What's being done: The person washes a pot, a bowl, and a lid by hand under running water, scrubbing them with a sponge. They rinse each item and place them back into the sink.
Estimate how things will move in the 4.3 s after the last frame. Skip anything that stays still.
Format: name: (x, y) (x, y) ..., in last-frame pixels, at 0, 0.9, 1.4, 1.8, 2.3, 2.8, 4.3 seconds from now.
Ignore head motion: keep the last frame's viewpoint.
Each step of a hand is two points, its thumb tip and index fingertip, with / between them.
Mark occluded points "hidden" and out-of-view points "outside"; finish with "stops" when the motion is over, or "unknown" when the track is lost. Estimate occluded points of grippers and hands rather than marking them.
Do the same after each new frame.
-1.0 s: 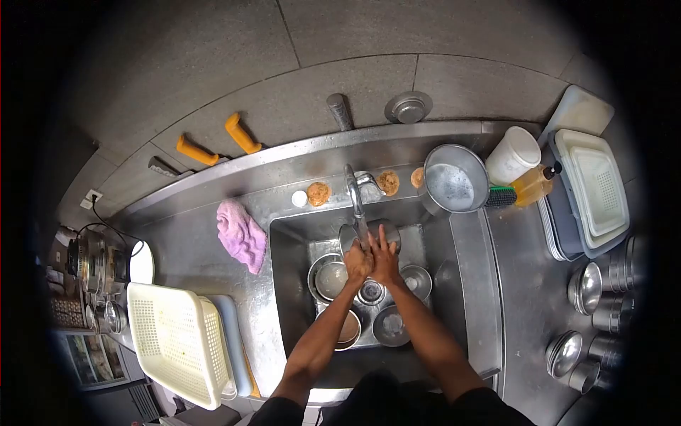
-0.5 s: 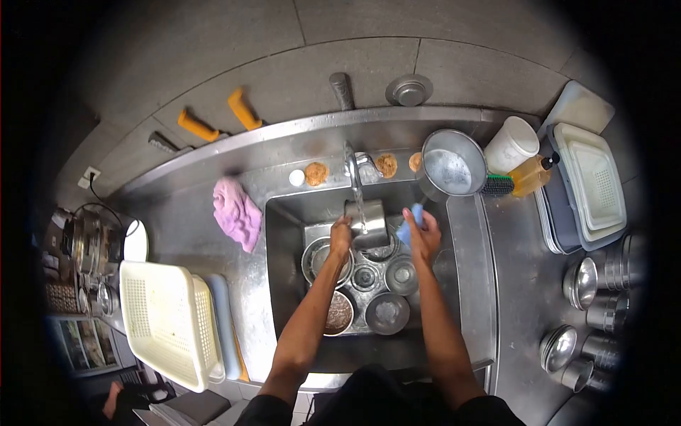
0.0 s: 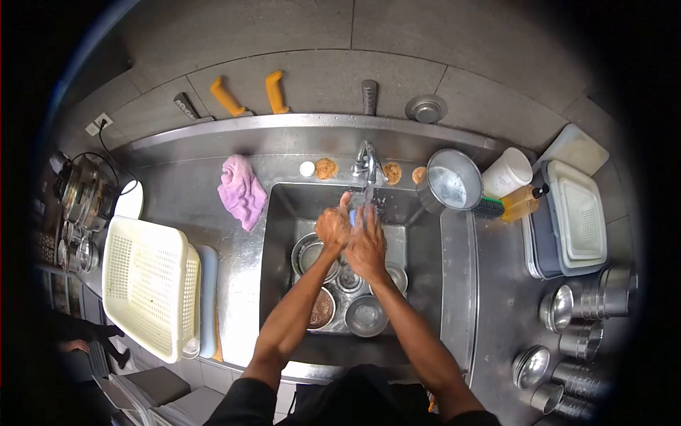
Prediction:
small stainless steel pot: (358, 224) (367, 236) (366, 240) (373, 226) (376, 237) (387, 222) (372, 220)
blue sponge: (356, 217) (380, 203) (368, 203) (361, 219) (354, 237) (366, 218) hidden
left hand: (351, 198)/(342, 222) (363, 211)/(348, 237) (350, 220)/(353, 244) (333, 215)/(344, 224) (349, 230)/(350, 221) (358, 223)/(354, 214) (337, 200)/(351, 197)
right hand: (354, 227)/(362, 214) (381, 206)/(377, 196) (369, 206)/(378, 187) (402, 223)/(386, 216) (351, 235)/(348, 231) (371, 205)/(366, 209) (401, 228)/(389, 212)

